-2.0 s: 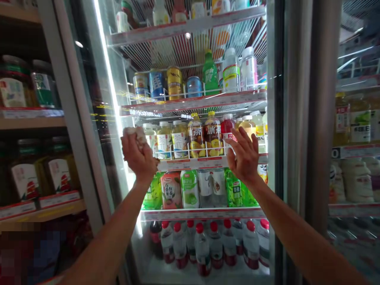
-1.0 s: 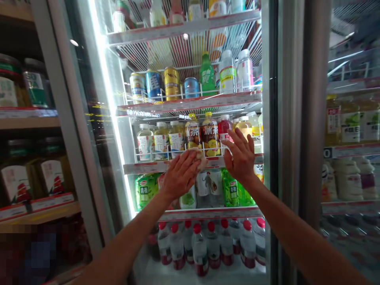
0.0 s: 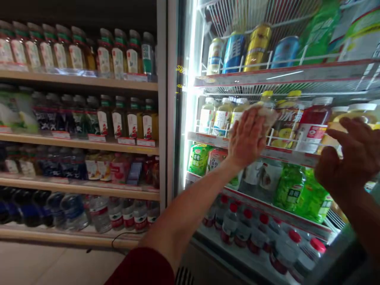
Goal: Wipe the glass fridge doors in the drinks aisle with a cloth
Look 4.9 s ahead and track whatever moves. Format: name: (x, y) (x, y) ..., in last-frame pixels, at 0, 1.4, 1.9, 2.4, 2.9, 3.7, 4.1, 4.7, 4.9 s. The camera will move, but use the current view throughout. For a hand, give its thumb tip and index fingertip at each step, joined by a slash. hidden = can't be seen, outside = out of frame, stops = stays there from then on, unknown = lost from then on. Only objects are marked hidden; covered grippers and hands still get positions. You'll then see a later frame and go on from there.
crumpled beige cloth: (259, 119) outside (373, 208) (343, 191) (218, 162) (195, 187) (234, 211) (304, 212) (297, 229)
left hand: (261, 132)/(257, 114) (262, 222)/(273, 198) (231, 206)/(233, 188) (223, 209)/(224, 191) (195, 205)/(192, 188) (176, 218)/(176, 202) (205, 226)/(205, 207) (240, 229)/(242, 210) (242, 232)/(244, 213)
right hand: (321, 153)/(325, 128) (360, 192)/(369, 176) (341, 215)/(348, 200) (309, 199)/(318, 185) (216, 177)/(209, 164) (199, 197)/(187, 188) (241, 220)/(229, 208) (292, 225)/(294, 210) (286, 237)/(289, 223)

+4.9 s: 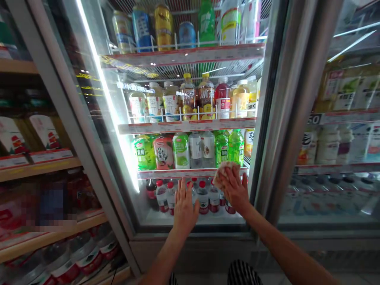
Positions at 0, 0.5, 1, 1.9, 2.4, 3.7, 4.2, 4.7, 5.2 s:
crumpled beige cloth: (227, 175) (250, 175) (237, 173) (208, 159) (196, 163) (149, 154) (130, 161) (114, 156) (129, 123)
left hand: (194, 199)/(192, 183) (195, 200)/(194, 184) (196, 201)/(194, 184) (189, 193)/(188, 177) (183, 188)/(180, 173) (144, 182)/(135, 168) (122, 175)/(108, 161) (109, 170)/(95, 155) (111, 143)/(95, 125)
right hand: (223, 185)/(221, 173) (242, 183)/(245, 172) (230, 181)/(232, 169) (206, 171)/(202, 160) (197, 173)/(190, 163) (153, 168)/(139, 157) (135, 172)/(119, 163) (119, 166)/(105, 159) (135, 135)/(117, 124)

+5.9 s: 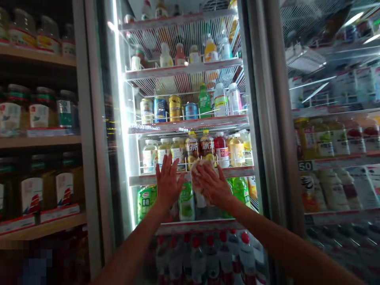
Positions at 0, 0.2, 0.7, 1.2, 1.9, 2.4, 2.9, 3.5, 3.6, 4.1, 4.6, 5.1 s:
crumpled beige cloth: (201, 173) (221, 158) (210, 151) (225, 140) (196, 152) (189, 147) (181, 151) (165, 153) (167, 156) (184, 148) (174, 141) (175, 134)
left hand: (182, 173)/(179, 159) (185, 174)/(182, 159) (201, 172)/(198, 155) (232, 154)/(234, 142) (199, 165)/(203, 154) (194, 159)/(197, 148) (187, 165)/(188, 153) (171, 164)/(169, 152) (170, 168)/(170, 156) (189, 163)/(189, 151) (180, 152)/(178, 140) (183, 147)/(181, 133)
right hand: (200, 184)/(194, 172) (219, 172)/(214, 161) (209, 163)/(212, 145) (242, 140)/(246, 122) (223, 145)/(223, 132) stops

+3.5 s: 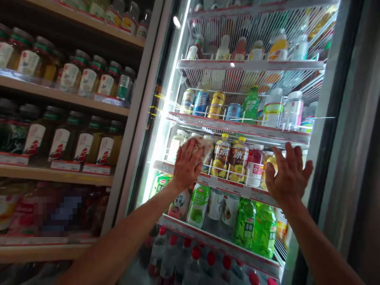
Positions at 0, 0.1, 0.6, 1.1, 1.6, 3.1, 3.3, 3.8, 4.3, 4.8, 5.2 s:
crumpled beige cloth: (199, 149) (199, 153) (220, 151) (213, 139) (216, 132) (204, 150) (186, 145) (158, 148) (172, 158) (205, 180) (214, 197)
left hand: (201, 163)/(203, 150) (198, 166)/(202, 154) (221, 168)/(226, 156) (215, 154)/(217, 140) (220, 148)/(224, 133) (204, 166)/(210, 154) (192, 159)/(193, 145) (168, 158)/(164, 145) (178, 169)/(177, 158) (203, 196)/(211, 186) (210, 209)/(220, 202)
right hand: (268, 163)/(273, 148) (268, 164)/(274, 148) (267, 163)/(273, 148) (267, 164)/(274, 149) (268, 164)/(274, 147) (246, 164)/(246, 147) (247, 164)/(247, 147) (247, 164)/(248, 148) (248, 166)/(249, 149) (249, 168)/(249, 152) (245, 176)/(247, 160)

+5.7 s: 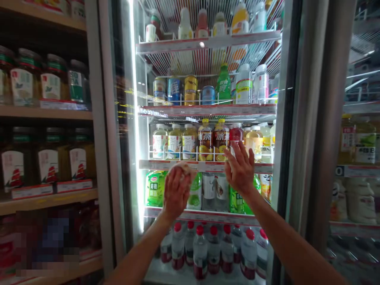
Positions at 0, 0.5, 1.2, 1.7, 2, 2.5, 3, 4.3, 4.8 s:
crumpled beige cloth: (181, 173) (163, 170) (205, 162) (182, 147) (182, 143) (213, 153) (198, 144) (189, 152) (168, 147)
left hand: (187, 188)/(190, 177) (173, 182)/(170, 169) (204, 176)/(211, 165) (189, 162)/(190, 149) (186, 157)/(187, 144) (214, 171)/(221, 160) (202, 159)/(205, 146) (196, 165)/(196, 152) (178, 158)/(174, 144)
right hand: (227, 162)/(223, 148) (227, 168)/(222, 155) (227, 172)/(223, 161) (228, 171)/(224, 160) (228, 172)/(224, 159) (228, 171)/(225, 158) (228, 171)/(229, 155) stops

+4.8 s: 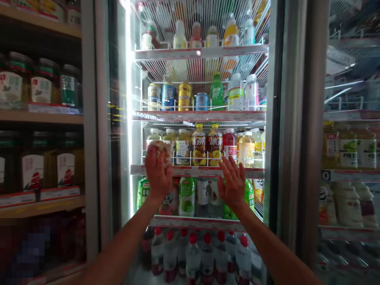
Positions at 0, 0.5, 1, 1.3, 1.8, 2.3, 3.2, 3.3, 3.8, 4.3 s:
crumpled beige cloth: (160, 152) (193, 154) (219, 151) (239, 147) (255, 158) (265, 165) (242, 174) (264, 166) (229, 177) (215, 193)
left hand: (170, 164)/(166, 149) (188, 174)/(185, 156) (171, 166)/(168, 152) (173, 166)/(168, 150) (172, 171)/(168, 156) (185, 188)/(186, 174) (185, 191)/(186, 178) unknown
right hand: (221, 177)/(219, 162) (190, 173)/(188, 156) (219, 164)/(216, 153) (231, 160)/(232, 146) (247, 170)/(256, 155) (251, 176)/(262, 162) (234, 187)/(239, 173) (256, 175)/(268, 161) (227, 192)/(225, 179) (216, 206)/(213, 194)

